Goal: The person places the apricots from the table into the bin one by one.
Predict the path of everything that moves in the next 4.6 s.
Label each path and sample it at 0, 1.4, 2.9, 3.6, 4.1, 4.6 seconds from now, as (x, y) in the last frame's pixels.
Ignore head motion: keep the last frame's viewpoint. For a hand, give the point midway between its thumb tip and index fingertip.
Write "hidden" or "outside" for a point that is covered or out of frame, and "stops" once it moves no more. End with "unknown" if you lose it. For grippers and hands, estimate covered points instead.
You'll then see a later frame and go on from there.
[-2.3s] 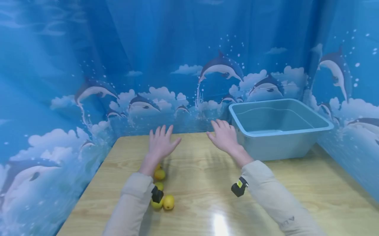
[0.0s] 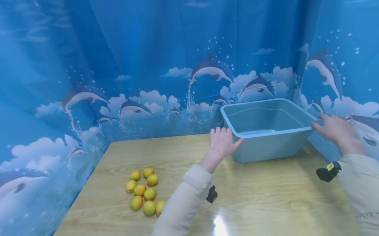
light blue plastic bin: (268, 130) (262, 132) (234, 137) (220, 142) (213, 147) (209, 152)
left hand: (236, 138) (226, 137) (195, 146) (180, 153) (170, 163) (164, 171)
right hand: (315, 118) (310, 126) (278, 141) (265, 145) (258, 151) (257, 158)

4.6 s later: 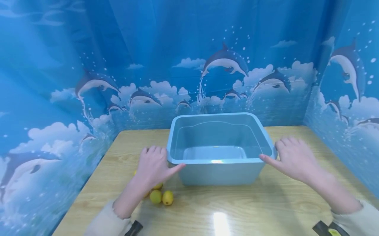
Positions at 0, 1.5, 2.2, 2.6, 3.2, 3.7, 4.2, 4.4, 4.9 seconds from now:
left hand: (173, 164) (168, 169) (154, 168) (145, 170) (138, 173) stops
right hand: (270, 157) (269, 163) (255, 171) (249, 172) stops

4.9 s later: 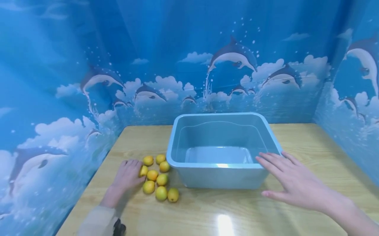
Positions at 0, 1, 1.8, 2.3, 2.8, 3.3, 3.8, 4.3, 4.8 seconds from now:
yellow apricot: (143, 171) (143, 152) (155, 125) (172, 111) (193, 108) (210, 107) (223, 151) (223, 151) hidden
left hand: (143, 172) (141, 153) (153, 127) (169, 113) (188, 111) (201, 110) (204, 109) (190, 106) (168, 117)

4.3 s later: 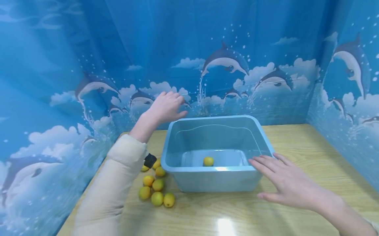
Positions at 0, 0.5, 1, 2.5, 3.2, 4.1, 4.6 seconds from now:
yellow apricot: (144, 167) (144, 167) (144, 167) (144, 166) (142, 164) (141, 154) (146, 138)
left hand: (183, 110) (162, 122) (152, 137) (144, 164) (142, 165) (141, 156) (146, 141)

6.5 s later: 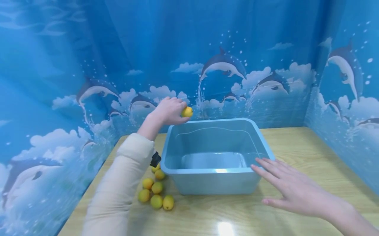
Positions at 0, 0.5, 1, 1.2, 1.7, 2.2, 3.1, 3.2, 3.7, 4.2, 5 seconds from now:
yellow apricot: (187, 112) (212, 165) stops
yellow apricot: (156, 168) (156, 168) (156, 168) (156, 168) (156, 168) (156, 168) (156, 166) (156, 166) (156, 167) (150, 160) (148, 144)
left hand: (187, 115) (189, 114) (177, 113) (169, 117) (151, 130) (151, 150) (155, 169) (155, 169) (154, 169) (150, 162) (148, 147)

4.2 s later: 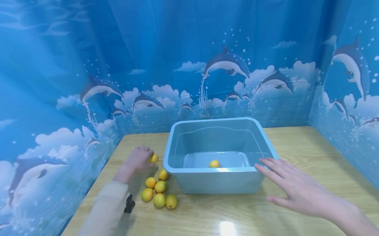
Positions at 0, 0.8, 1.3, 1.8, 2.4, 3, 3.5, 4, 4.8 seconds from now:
yellow apricot: (153, 159) (151, 143) (155, 131) (163, 120) (178, 114) (193, 112) (186, 167) stops
left hand: (153, 161) (151, 146) (154, 133) (162, 122) (177, 117) (192, 114) (195, 113) (187, 114) (158, 123)

